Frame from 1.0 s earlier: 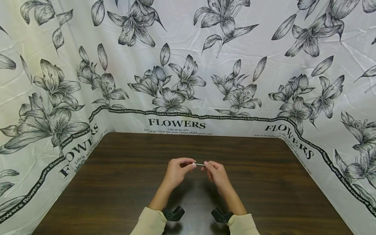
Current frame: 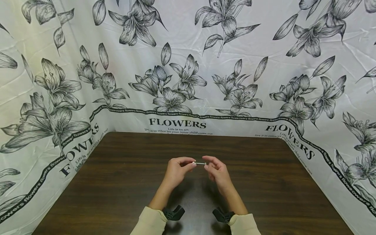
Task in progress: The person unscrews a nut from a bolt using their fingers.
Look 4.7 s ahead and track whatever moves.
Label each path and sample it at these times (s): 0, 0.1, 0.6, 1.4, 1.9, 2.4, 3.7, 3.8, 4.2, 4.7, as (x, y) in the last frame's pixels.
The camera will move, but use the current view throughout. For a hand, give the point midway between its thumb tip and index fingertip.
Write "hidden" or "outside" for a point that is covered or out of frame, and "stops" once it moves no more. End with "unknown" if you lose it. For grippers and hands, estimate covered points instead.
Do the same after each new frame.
silver metal bolt: (199, 163) (199, 163) (201, 165) (199, 164) (199, 164) (199, 164) (195, 169) (194, 170) (193, 174) (194, 176)
small metal nut: (206, 164) (206, 164) (207, 165) (206, 165) (205, 164) (205, 165) (204, 171) (205, 172) (207, 174) (207, 175)
left hand: (192, 164) (192, 164) (193, 165) (192, 165) (192, 164) (191, 165) (187, 171) (187, 171) (186, 175) (187, 177)
right hand: (200, 163) (201, 163) (203, 168) (201, 167) (200, 166) (200, 166) (199, 172) (200, 173) (202, 176) (202, 176)

